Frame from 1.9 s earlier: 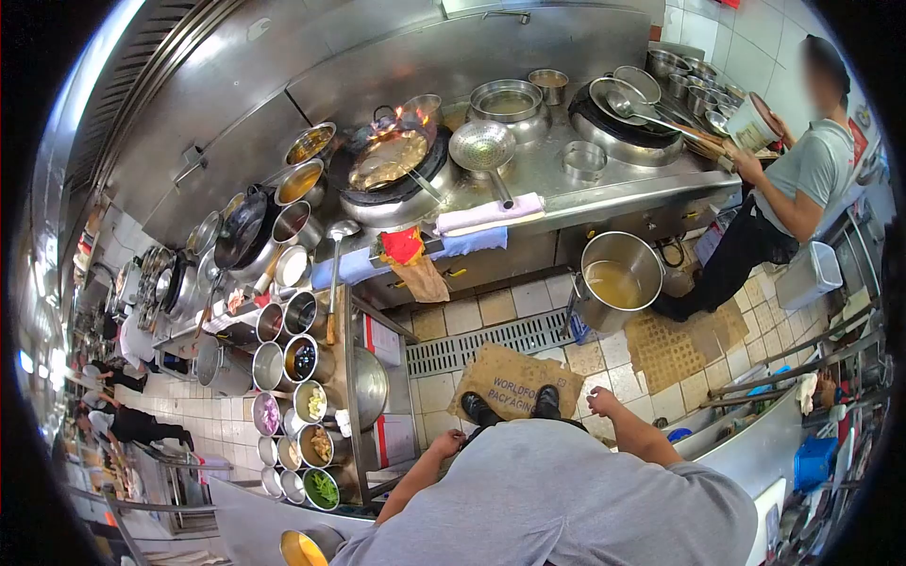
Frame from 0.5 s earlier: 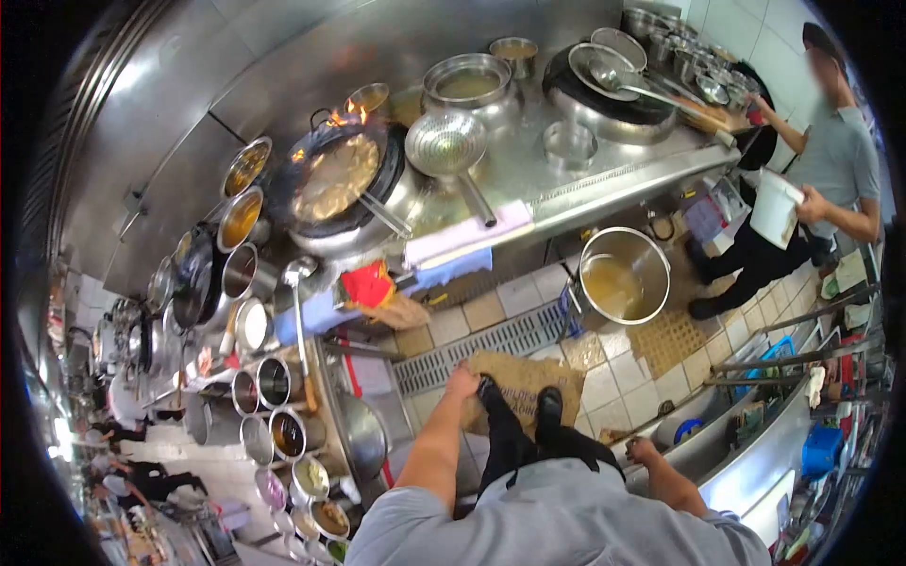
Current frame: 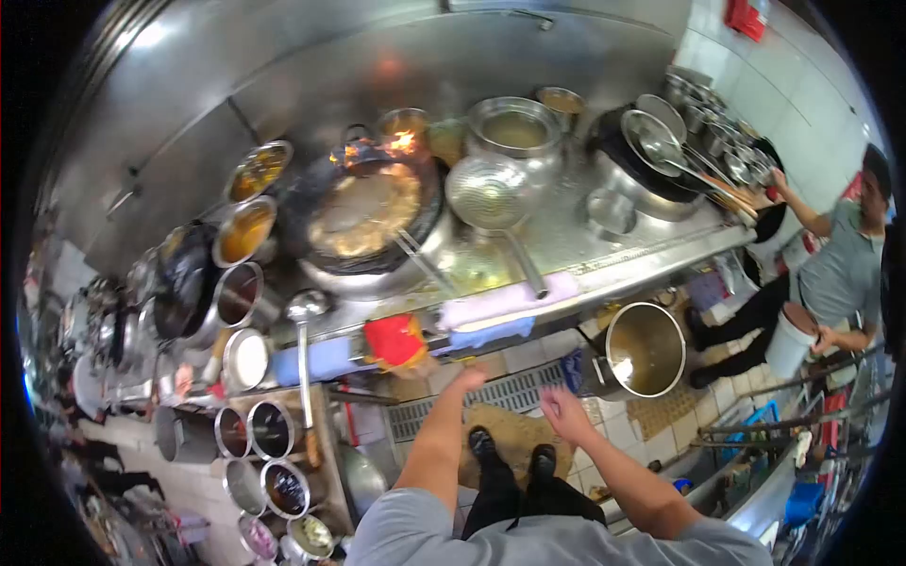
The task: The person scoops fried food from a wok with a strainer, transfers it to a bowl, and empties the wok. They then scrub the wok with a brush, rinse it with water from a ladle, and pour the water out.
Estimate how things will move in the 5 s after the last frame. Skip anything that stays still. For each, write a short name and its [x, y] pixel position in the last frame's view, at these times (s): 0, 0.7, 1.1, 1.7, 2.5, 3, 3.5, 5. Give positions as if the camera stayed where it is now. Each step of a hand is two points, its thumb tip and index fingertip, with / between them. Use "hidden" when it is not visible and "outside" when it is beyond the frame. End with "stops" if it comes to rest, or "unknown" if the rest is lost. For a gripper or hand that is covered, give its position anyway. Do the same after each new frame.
wire mesh strainer: [398, 235] [372, 163] [377, 206] [352, 207] [515, 148] [446, 105] [385, 196] [560, 134]
golden fried food pieces: [364, 215] [364, 215] [351, 225] [332, 222] [498, 160] [500, 198] stops
left hand: [487, 374]/[487, 370] [439, 538]/[439, 532] [438, 526]/[434, 518] [458, 523]/[459, 517] [437, 489]/[437, 484] [445, 507]/[443, 499] [451, 525]/[451, 519] [556, 259]/[552, 256]
right hand: [545, 405]/[550, 397] [449, 160]/[448, 158] [447, 234]/[438, 234] [415, 243]/[413, 242] [584, 228]/[582, 216] [544, 186]/[535, 174] [444, 230]/[441, 228] [620, 223]/[614, 214]

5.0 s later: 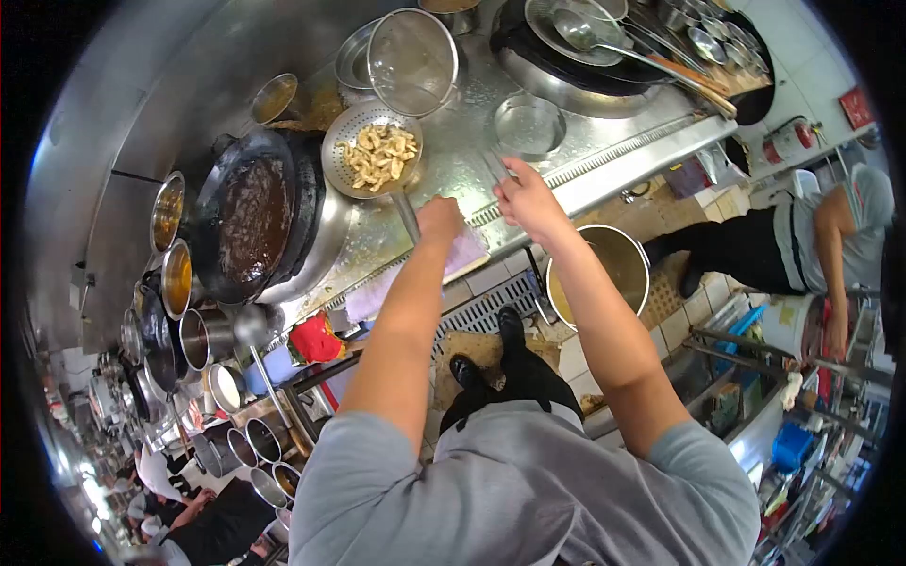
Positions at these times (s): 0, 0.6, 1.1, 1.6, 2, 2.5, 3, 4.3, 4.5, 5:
wire mesh strainer: [413, 64] [448, 30] [464, 51] [283, 100] [241, 101] [272, 117] [397, 158] outside outside outside
perforated steel skimmer: [372, 150] [372, 150] [372, 150] [377, 191] [373, 195] [356, 189] [367, 163] [684, 556] [674, 559] [682, 491]
golden fried food pieces: [379, 156] [379, 156] [379, 156] [378, 202] [371, 203] [342, 205] [343, 177] [682, 563] [663, 556] [666, 544]
left hand: [454, 214]/[450, 208] [381, 179]/[355, 172] [429, 236]/[421, 237] [416, 258]/[425, 259] [412, 277]/[409, 283] [383, 302]/[381, 309] [361, 319]/[360, 318] outside [588, 563]/[600, 558] [574, 542]/[572, 540]
right hand: [502, 180]/[496, 163] [553, 160]/[550, 143] [543, 166]/[541, 144] [461, 188]/[453, 163] [432, 208]/[430, 173] [410, 230]/[411, 202] [473, 296]/[468, 280] outside stops

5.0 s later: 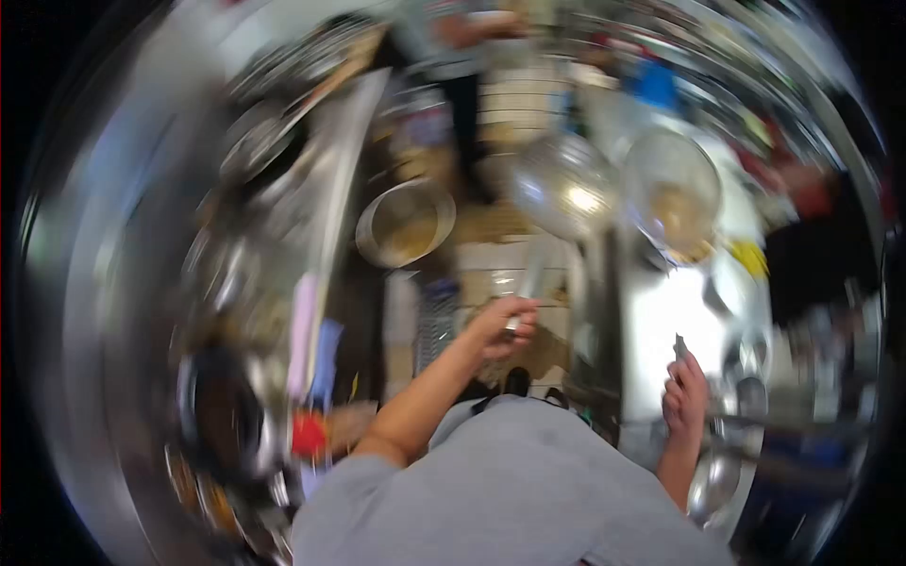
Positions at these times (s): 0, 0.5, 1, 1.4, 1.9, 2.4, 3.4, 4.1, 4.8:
wire mesh strainer: [672, 191] [364, 202] [462, 213] [476, 276] [436, 291] hidden hidden hidden hidden
perforated steel skimmer: [563, 185] [281, 276] [252, 316] stops
long steel ladle with wooden grip: [318, 512] [318, 512] [318, 512] [318, 512] [318, 512] [318, 512] [315, 510] [254, 468] [194, 456]
left hand: [531, 304]/[533, 306] [328, 350]/[329, 351] [284, 334]/[286, 337] [394, 428]/[398, 434] [428, 463]/[436, 468] [344, 441]/[349, 441] [361, 520]/[344, 526] [278, 424]/[279, 428] [544, 433]/[539, 429]
right hand: [680, 360]/[677, 342] [487, 288]/[474, 288] [492, 289]/[495, 291] [452, 300]/[452, 303] [443, 291]/[441, 293] [465, 296]/[466, 297] [409, 364]/[415, 359] [301, 437]/[303, 439] [215, 478]/[226, 482]

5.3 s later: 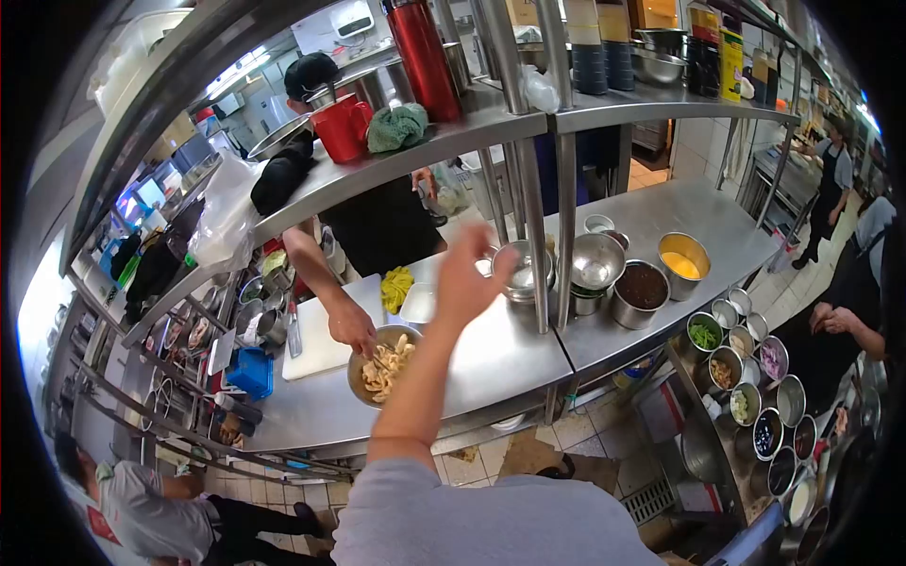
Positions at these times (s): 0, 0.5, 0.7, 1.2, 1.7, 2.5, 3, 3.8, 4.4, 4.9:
green cloth: [398, 127] [407, 113] [386, 157] [688, 423] outside outside outside outside outside outside

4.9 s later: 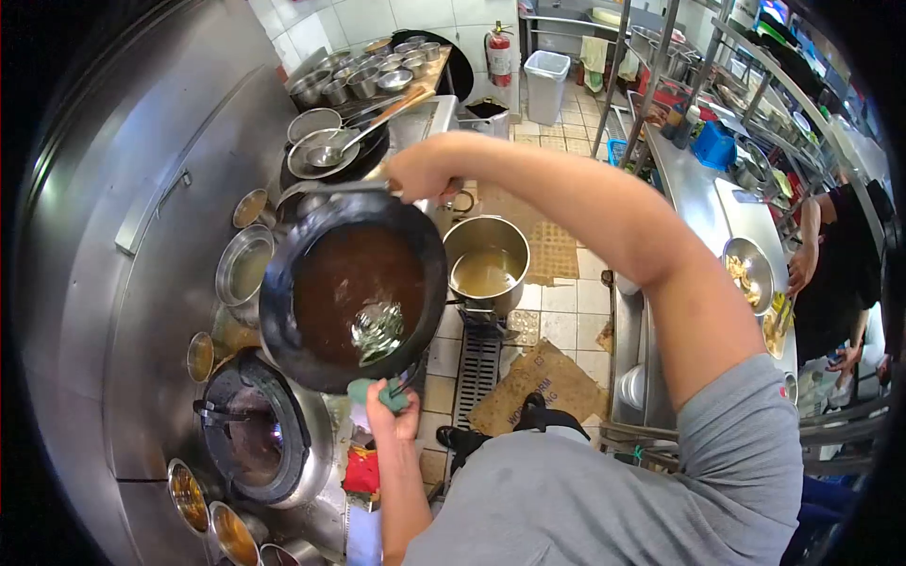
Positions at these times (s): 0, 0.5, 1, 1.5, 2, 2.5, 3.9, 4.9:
long steel ladle with wooden grip: [354, 185] [533, 109] [559, 70] [543, 56] [516, 61] [495, 75] [550, 79] [558, 76]
green cloth: [379, 393] [506, 274] [542, 183] [544, 139] [525, 132] [510, 137] [497, 132] [491, 127]
left hand: [380, 377]/[384, 377] [515, 261]/[517, 265] [548, 174]/[549, 178] [546, 132]/[547, 135] [528, 127]/[529, 130] [512, 133]/[513, 134] [498, 127]/[499, 130] [493, 122]/[493, 126]
right hand: [421, 191]/[435, 196] [586, 126]/[586, 122] [600, 84]/[599, 82] [575, 62]/[570, 62] [543, 63]/[537, 61] [516, 76]/[512, 76] [576, 84]/[573, 82] [584, 82]/[582, 81]

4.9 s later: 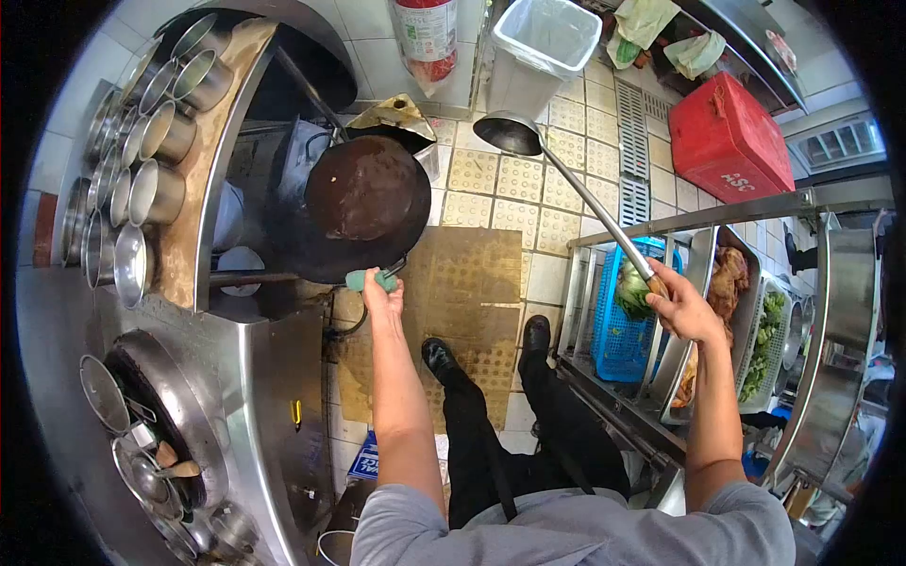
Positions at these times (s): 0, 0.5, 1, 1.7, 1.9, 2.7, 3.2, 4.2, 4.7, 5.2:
black wok: [354, 209] [354, 209] [354, 209] [354, 209] [354, 209] [354, 209] [354, 209] hidden hidden outside
long steel ladle with wooden grip: [583, 192] [580, 205] [591, 211] [605, 221] [606, 223] [636, 259] [622, 253] hidden hidden outside
green cloth: [369, 280] [366, 276] [359, 269] [350, 254] [345, 247] [348, 163] [345, 187] outside outside outside
left hand: [375, 263]/[376, 267] [370, 258]/[372, 261] [361, 249]/[366, 252] [353, 231]/[357, 237] [348, 222]/[352, 229] [367, 141]/[361, 161] [356, 164]/[357, 177] outside outside outside
right hand: [650, 297]/[647, 260] [648, 311]/[644, 273] [656, 323]/[653, 284] [664, 333]/[661, 294] [665, 334]/[662, 294] [675, 363]/[674, 329] [663, 361]/[661, 328] unknown

